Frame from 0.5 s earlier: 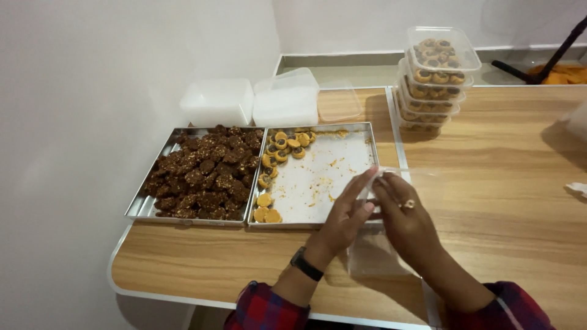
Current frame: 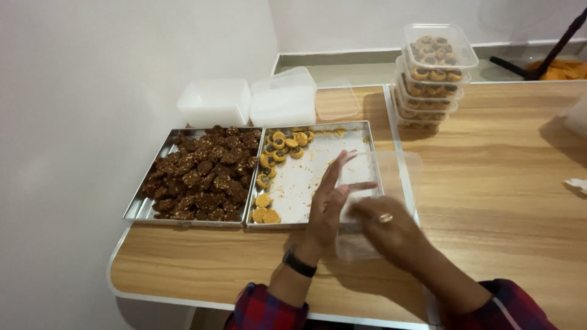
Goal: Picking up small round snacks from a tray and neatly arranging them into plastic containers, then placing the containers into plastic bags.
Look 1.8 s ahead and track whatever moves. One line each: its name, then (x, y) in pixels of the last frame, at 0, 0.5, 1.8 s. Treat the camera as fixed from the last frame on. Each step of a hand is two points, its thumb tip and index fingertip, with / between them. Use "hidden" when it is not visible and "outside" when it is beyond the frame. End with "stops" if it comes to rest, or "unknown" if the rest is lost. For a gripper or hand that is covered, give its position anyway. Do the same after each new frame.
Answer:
empty clear plastic container: (378, 204) (361, 194) (378, 206)
white wiping tissue: (349, 211) (331, 234) (367, 174)
left hand: (348, 187)/(346, 152) (325, 176)/(322, 144) (344, 178)/(344, 149)
right hand: (356, 218)/(355, 214) (352, 244)/(327, 236) (386, 197)/(376, 182)

